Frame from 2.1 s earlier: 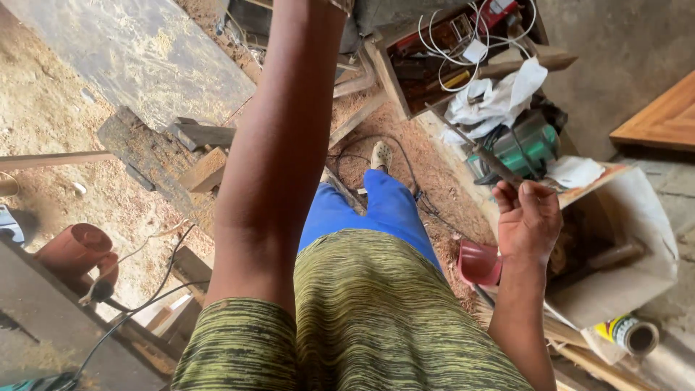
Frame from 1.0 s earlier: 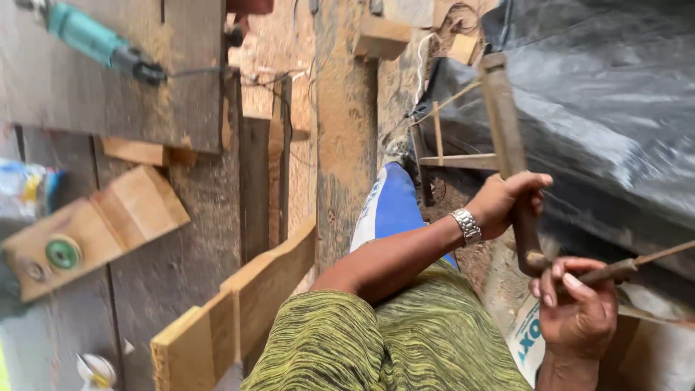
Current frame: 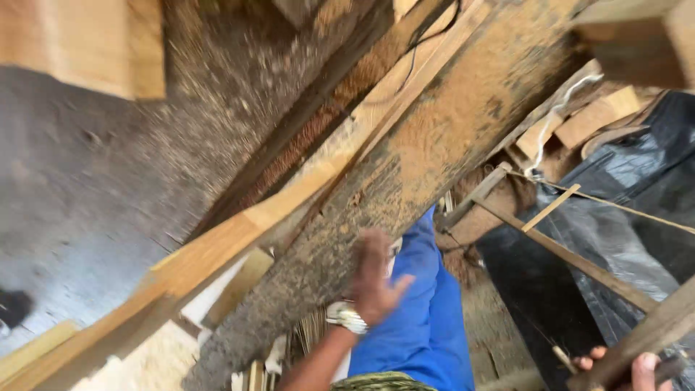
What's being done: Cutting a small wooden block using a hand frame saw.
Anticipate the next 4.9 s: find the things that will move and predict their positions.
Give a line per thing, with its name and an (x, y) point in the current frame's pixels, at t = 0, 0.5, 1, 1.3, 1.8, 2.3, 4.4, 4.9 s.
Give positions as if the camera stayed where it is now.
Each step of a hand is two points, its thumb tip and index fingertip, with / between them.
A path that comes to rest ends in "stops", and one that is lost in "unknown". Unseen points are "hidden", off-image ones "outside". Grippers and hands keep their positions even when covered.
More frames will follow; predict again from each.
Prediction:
wooden frame saw: (565, 255) (585, 327) outside outside outside outside hidden hidden
metal file with wooden handle: (673, 366) outside outside outside outside outside hidden hidden
left hand: (412, 279)/(381, 233) (405, 237)/(360, 204) (574, 390)/outside outside outside outside outside/(668, 205) outside

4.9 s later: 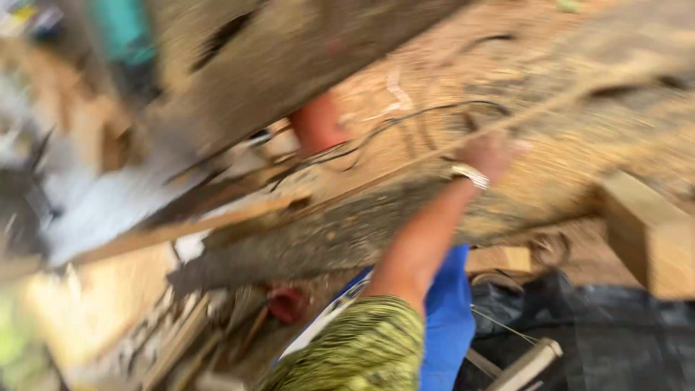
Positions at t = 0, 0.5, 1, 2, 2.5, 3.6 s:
wooden frame saw: hidden (495, 344) (535, 362) (596, 363) (569, 334) (494, 364)
left hand: (528, 146)/(505, 138) (433, 237)/(438, 234) outside/(484, 388) (563, 162)/(585, 132) (483, 331)/(508, 327) (462, 285)/(477, 273)

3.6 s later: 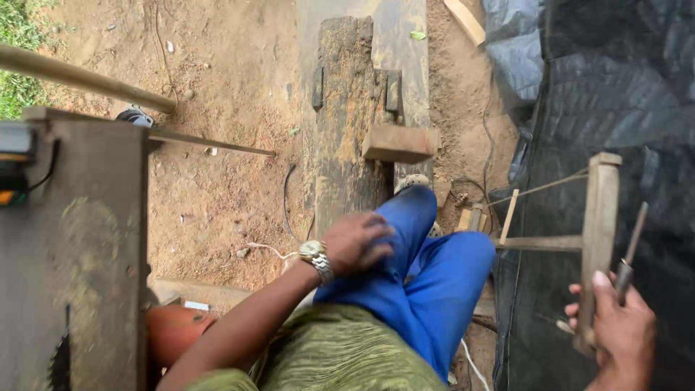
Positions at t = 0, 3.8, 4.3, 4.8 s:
wooden frame saw: (538, 243) (461, 1) (381, 21) (356, 60)
metal file with wooden handle: (628, 261) hidden (589, 255) (602, 152)
left hand: (387, 246)/(387, 229) (573, 11)/(609, 37) outside (199, 68)/(201, 79)

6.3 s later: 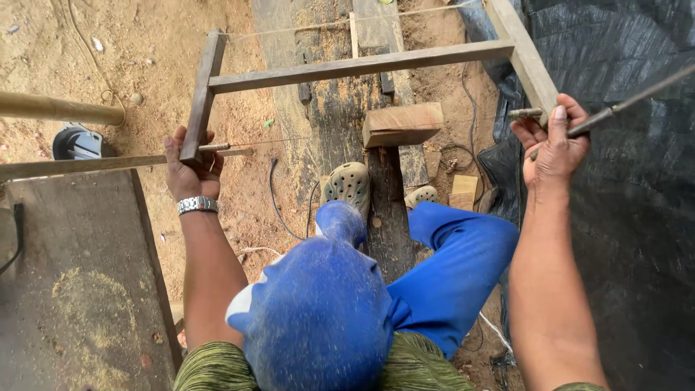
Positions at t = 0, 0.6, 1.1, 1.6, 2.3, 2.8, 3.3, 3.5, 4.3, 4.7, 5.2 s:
wooden frame saw: (358, 66) (360, 79) (375, 81) (395, 71) (400, 57) (397, 59) (404, 59) (393, 67) (376, 64) (381, 59) (381, 36)
metal file with wooden handle: (614, 110) (581, 111) (575, 116) (589, 113) (586, 109) (542, 162) (582, 98) (587, 101) (563, 102) (560, 97) (576, 115)
left hand: (163, 139)/(183, 130) (208, 163)/(160, 153) (213, 164)/(171, 153) (406, 119)/(401, 113) (437, 117)/(426, 109) (479, 95)/(461, 100) (279, 72)/(297, 55) (287, 75)/(292, 67) (266, 84)/(273, 70) (267, 80)/(277, 67) (412, 108)/(405, 103)
right hand: (562, 109)/(563, 100) (534, 128)/(539, 115) (530, 127)/(536, 115) (543, 121)/(547, 111) (542, 113)/(549, 101) (516, 168)/(518, 159) (557, 107)/(566, 95) (551, 108)/(555, 98) (531, 111)/(535, 103) (529, 106)/(534, 97) (547, 121)/(560, 114)

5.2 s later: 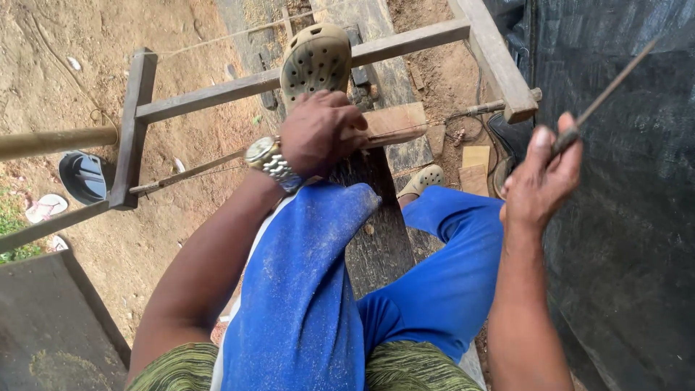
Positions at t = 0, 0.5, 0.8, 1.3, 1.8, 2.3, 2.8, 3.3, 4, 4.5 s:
metal file with wooden handle: (581, 122) (489, 211) (453, 183) (446, 169) (443, 169) (442, 168) (445, 169) (447, 169) (442, 163) (437, 165)
left hand: (366, 134)/(358, 127) (406, 136)/(383, 131) (433, 84)/(424, 88) (424, 94)/(424, 99) (420, 97)/(417, 101) (417, 99)/(418, 100) (415, 101)/(417, 100) (416, 102)/(416, 101) (415, 94)/(416, 96) (415, 99)/(410, 101)
right hand: (540, 134)/(561, 117) (484, 221)/(484, 206) (458, 211)/(461, 191) (457, 193)/(454, 176) (448, 197)/(454, 176) (453, 195)/(451, 176) (469, 191)/(452, 180) (471, 189)/(445, 176) (452, 194)/(450, 174) (447, 195)/(447, 173)

